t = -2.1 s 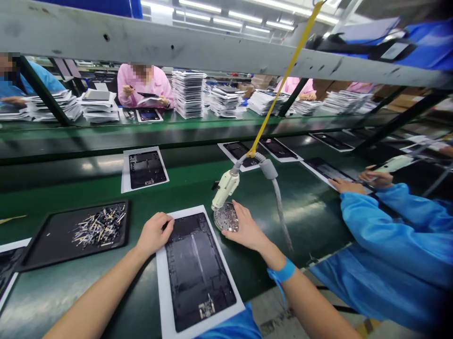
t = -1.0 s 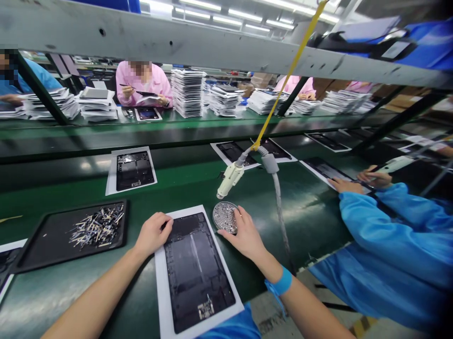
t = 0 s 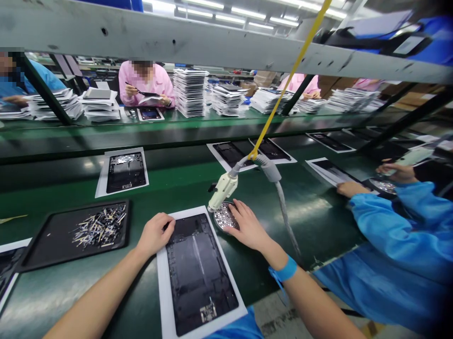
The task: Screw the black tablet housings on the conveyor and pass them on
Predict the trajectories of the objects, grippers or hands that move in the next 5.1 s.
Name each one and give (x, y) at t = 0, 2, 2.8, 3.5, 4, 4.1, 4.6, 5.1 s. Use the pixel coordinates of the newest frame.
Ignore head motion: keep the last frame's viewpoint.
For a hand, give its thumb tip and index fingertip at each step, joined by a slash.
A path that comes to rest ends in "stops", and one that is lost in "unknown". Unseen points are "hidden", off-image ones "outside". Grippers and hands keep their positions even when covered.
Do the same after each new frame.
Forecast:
pale green electric screwdriver: (223, 190) hidden hidden hidden (241, 194) stops
black tablet housing on white sheet: (125, 171) (103, 174) outside outside stops
left hand: (173, 221)/(174, 226) (75, 180)/(74, 183) outside (149, 223)/(152, 223) (112, 223)/(113, 226) (112, 222)/(113, 225) (97, 225)/(98, 226) (103, 224)/(97, 235)

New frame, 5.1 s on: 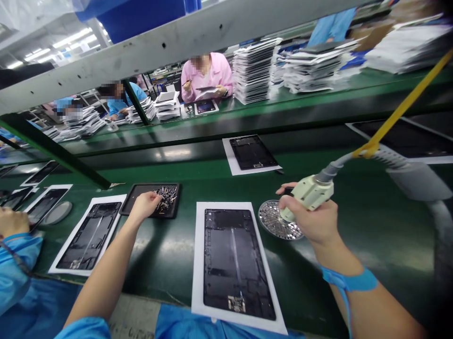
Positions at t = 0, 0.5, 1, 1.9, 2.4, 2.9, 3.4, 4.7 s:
pale green electric screwdriver: (309, 194) (311, 195) (303, 197) (325, 185) (333, 190) (316, 196) (263, 197) (216, 190)
round metal screw dish: (280, 219) (280, 219) (280, 219) (280, 219) (282, 221) (286, 229) stops
left hand: (161, 197)/(157, 203) (216, 206)/(214, 201) (207, 206)/(206, 207) (215, 202)/(216, 203) (266, 202)/(265, 209) (235, 203)/(233, 211) (208, 208)/(210, 210) (210, 208)/(210, 214)
right hand: (280, 197)/(284, 200) (281, 196)/(283, 194) (274, 195)/(279, 189) (290, 185)/(293, 180) (297, 189)/(303, 182) (283, 197)/(288, 190) (239, 199)/(242, 191) (201, 193)/(205, 188)

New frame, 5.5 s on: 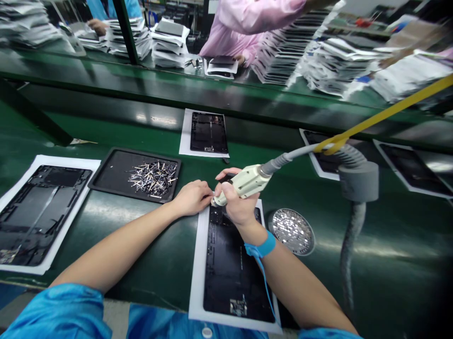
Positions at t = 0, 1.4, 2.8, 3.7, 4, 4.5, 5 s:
pale green electric screwdriver: (246, 182) (245, 183) (239, 186) (361, 206) (353, 203) (354, 203) (303, 239)
black tablet housing on white sheet: (236, 259) (236, 259) (236, 259) (238, 206) stops
left hand: (212, 196)/(210, 202) (211, 221)/(211, 209) (208, 215)/(206, 211) (240, 165)/(234, 168) stops
right hand: (222, 183)/(225, 174) (220, 182)/(224, 176) (214, 188)/(220, 176) (317, 196)/(329, 188) (315, 193)/(325, 186) (315, 194)/(326, 186) (266, 237)/(262, 218)

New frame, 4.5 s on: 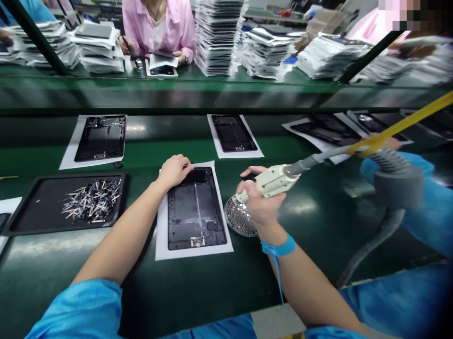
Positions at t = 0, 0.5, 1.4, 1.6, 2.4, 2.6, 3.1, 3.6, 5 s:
pale green electric screwdriver: (273, 182) (229, 231) (243, 219) (258, 206) (258, 202) (259, 201) (255, 201) (256, 198) (262, 194)
black tablet housing on white sheet: (195, 207) (192, 209) (194, 212) (198, 213) (155, 123) (146, 129) (95, 140) stops
black tablet housing on white sheet: (101, 137) (101, 137) (101, 137) (101, 137) (101, 137) (101, 137) (49, 137) (66, 125) (198, 257)
left hand: (192, 167)/(188, 169) (194, 168)/(191, 170) (169, 189)/(158, 188) (162, 211)/(159, 216) (127, 135)/(129, 137) (116, 142)/(116, 138) (50, 168)/(61, 167) (60, 147)/(66, 150) (106, 209)/(110, 209)
right hand: (245, 180)/(252, 171) (200, 239)/(197, 219) (214, 226)/(214, 208) (233, 207)/(234, 197) (232, 200)/(235, 191) (232, 200)/(235, 192) (230, 199)/(231, 190) (230, 197)/(234, 187) (236, 196)/(239, 186)

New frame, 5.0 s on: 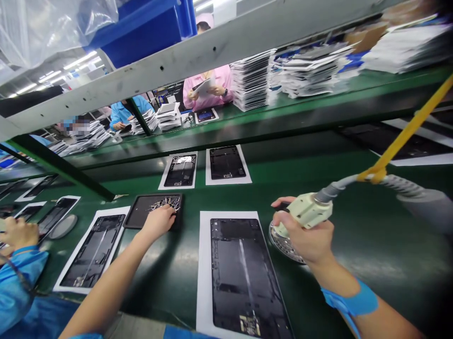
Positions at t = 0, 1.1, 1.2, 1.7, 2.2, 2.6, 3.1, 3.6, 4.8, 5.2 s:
pale green electric screwdriver: (306, 211) (307, 212) (309, 212) (315, 212) (308, 204) (306, 203) (293, 204) (221, 200) (325, 203) (312, 197)
black tablet housing on white sheet: (245, 273) (245, 273) (245, 273) (245, 273) (245, 273) (245, 273) (245, 273) (245, 273) (244, 269) (244, 235)
left hand: (172, 216)/(173, 218) (211, 220)/(215, 223) (211, 221)/(214, 225) (223, 241)/(217, 223) (212, 218)/(214, 222) (213, 218)/(214, 222) (212, 216)/(215, 220) (212, 217)/(215, 221) (237, 215)/(234, 219) (237, 194)/(237, 197)
right hand: (276, 211)/(279, 203) (278, 211)/(280, 204) (278, 211)/(281, 204) (281, 210)/(285, 204) (278, 201)/(282, 196) (277, 201)/(283, 196) (262, 201)/(266, 195) (205, 203)/(209, 195) (293, 200)/(298, 193) (282, 197)/(288, 188)

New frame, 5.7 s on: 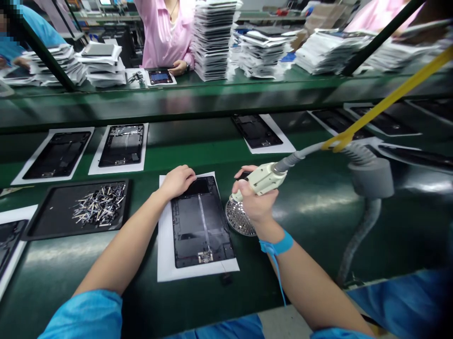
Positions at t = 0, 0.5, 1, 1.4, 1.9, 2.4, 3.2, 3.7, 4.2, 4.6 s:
pale green electric screwdriver: (262, 179) (270, 200) (230, 235) (225, 242) (268, 210) (270, 205) (272, 202) (268, 200) (268, 201) (267, 195)
black tablet housing on white sheet: (201, 220) (197, 215) (192, 216) (185, 219) (192, 228) (170, 140) (126, 131) stops
black tablet housing on white sheet: (122, 145) (122, 145) (122, 145) (122, 145) (122, 145) (122, 145) (74, 147) (70, 146) (67, 149) (96, 164)
left hand: (195, 177)/(194, 179) (195, 173)/(194, 176) (196, 174)/(194, 176) (185, 178)/(182, 171) (161, 226)/(160, 228) (146, 149)/(149, 152) (89, 174)/(94, 173) (83, 178)/(94, 168) (78, 176)/(86, 175) (127, 187)/(136, 187)
right hand: (238, 181)/(244, 171) (240, 200)/(241, 189) (209, 243)/(202, 226) (198, 250)/(196, 232) (240, 208)/(241, 199) (241, 202)/(242, 194) (242, 199)/(243, 193) (240, 198)/(244, 192) (240, 197)/(242, 192) (239, 194)/(243, 187)

